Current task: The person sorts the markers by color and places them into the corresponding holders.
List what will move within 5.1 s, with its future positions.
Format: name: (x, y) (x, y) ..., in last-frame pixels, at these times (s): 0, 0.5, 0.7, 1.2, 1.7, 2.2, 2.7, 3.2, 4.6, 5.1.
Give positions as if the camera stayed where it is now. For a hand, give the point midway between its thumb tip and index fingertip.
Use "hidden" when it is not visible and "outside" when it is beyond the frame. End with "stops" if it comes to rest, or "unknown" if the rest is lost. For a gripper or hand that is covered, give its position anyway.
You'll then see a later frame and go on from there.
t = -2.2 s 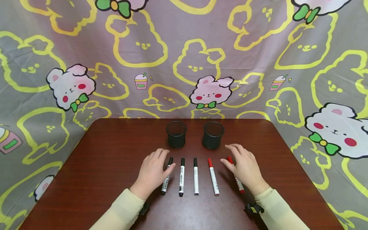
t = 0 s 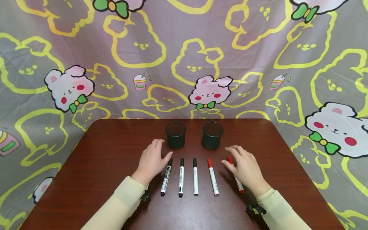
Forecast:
left hand: (167, 148) (167, 144) (167, 143) (166, 140) (168, 139) (170, 138) (171, 137) stops
right hand: (224, 157) (224, 157) (224, 159) (226, 161) (227, 165) (230, 170) (232, 173) (235, 177) (239, 187) (240, 189)

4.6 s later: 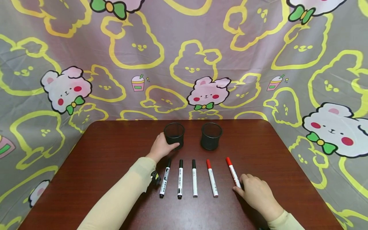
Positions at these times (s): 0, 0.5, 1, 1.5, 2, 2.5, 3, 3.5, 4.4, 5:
white marker with red cap and red end: (235, 176) (235, 176) (235, 176) (235, 176) (234, 175) (236, 174) (236, 172) (236, 169) (237, 163) (239, 162)
right hand: (238, 189) (239, 190) (239, 190) (240, 190) (241, 189) (242, 187) (243, 183) (246, 179) (250, 166) (247, 161)

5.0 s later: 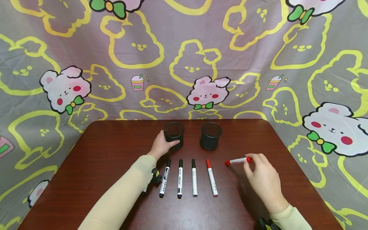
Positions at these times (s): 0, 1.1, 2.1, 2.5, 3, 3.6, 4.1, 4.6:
white marker with red cap and red end: (239, 161) (240, 160) (238, 157) (237, 157) (234, 151) (228, 143) (222, 137) (213, 135)
right hand: (247, 160) (245, 157) (242, 153) (241, 152) (240, 147) (234, 139) (229, 133) (219, 131)

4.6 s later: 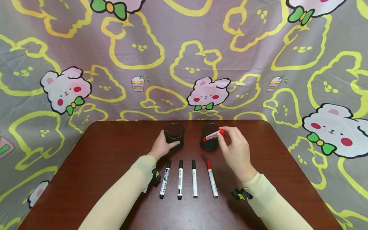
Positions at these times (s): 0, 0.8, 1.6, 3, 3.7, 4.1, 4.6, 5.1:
white marker with red cap and red end: (213, 135) (202, 130) (194, 129) (183, 132) (180, 134) stops
right hand: (219, 132) (206, 128) (199, 127) (185, 128) (182, 131) (181, 132) (180, 133) (179, 134)

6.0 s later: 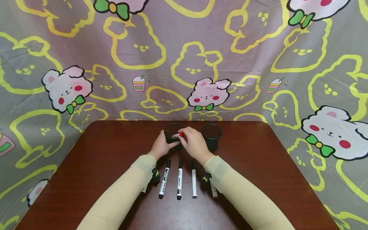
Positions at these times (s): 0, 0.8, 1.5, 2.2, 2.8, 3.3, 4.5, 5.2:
right hand: (178, 135) (177, 135) (179, 134) (187, 136) (194, 140) (201, 142) (207, 154) (208, 161)

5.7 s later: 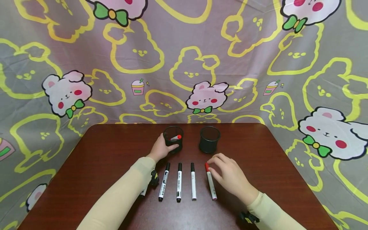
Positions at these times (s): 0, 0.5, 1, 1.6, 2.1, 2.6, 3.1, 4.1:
right hand: (208, 168) (209, 173) (211, 181) (211, 190) (212, 194) (214, 197) (214, 198) (210, 197)

